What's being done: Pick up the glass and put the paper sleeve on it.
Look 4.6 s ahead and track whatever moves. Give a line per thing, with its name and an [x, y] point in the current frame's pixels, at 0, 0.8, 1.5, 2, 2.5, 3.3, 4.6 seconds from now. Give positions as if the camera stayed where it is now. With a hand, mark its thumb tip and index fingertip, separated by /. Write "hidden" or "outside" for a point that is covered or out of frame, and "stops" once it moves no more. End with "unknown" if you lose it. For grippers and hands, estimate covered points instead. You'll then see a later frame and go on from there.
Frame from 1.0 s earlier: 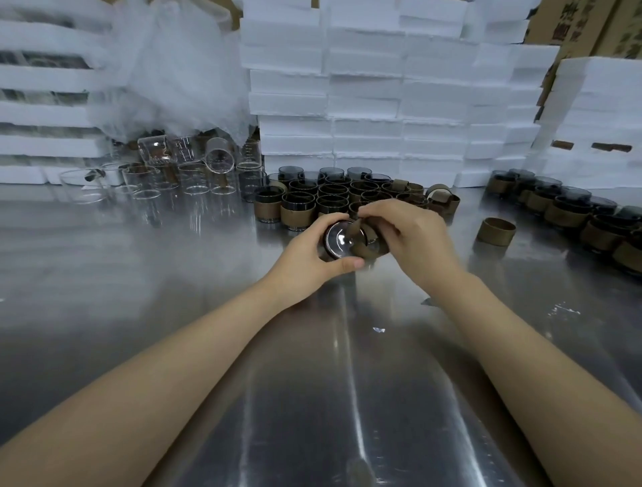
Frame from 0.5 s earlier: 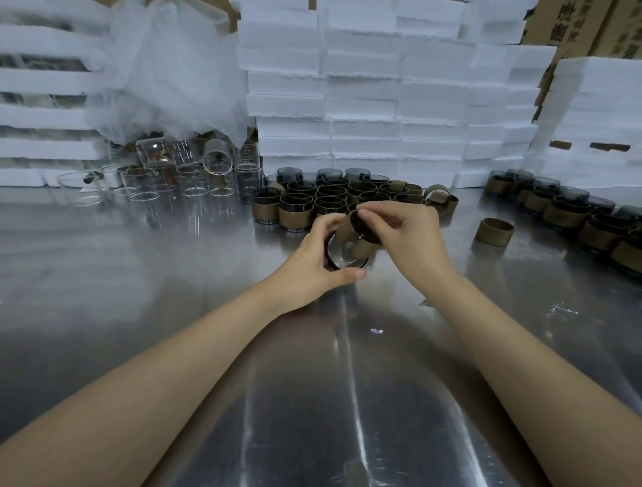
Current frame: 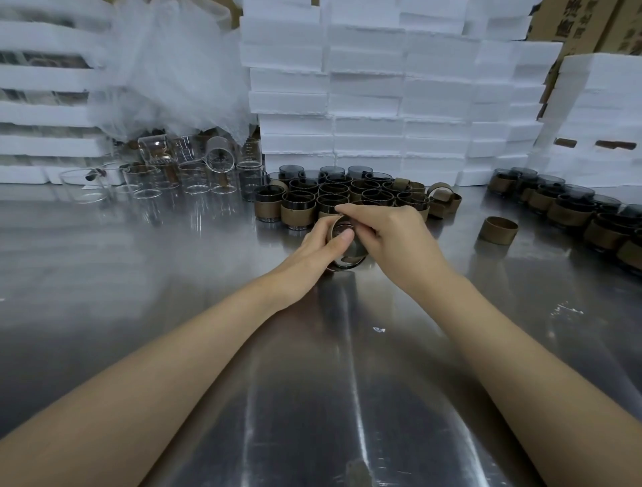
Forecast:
small smoky glass cup: [346, 248] [344, 240] [343, 246] [351, 239] [349, 227] [339, 228] [335, 235]
brown paper sleeve: [347, 239] [345, 234] [345, 241] [354, 215] [349, 231] [339, 228] [334, 236]
left hand: [353, 228]/[357, 216] [348, 238]/[344, 219] [333, 264]/[345, 229] [335, 213]/[356, 216] [328, 205]/[350, 213] [347, 258]/[321, 217] [345, 256]/[316, 223]
right hand: [358, 221]/[338, 202] [358, 232]/[347, 191] [356, 236]/[337, 222] [370, 197]/[339, 215] [371, 198]/[341, 208] [362, 212]/[331, 212] [327, 229]/[337, 209]

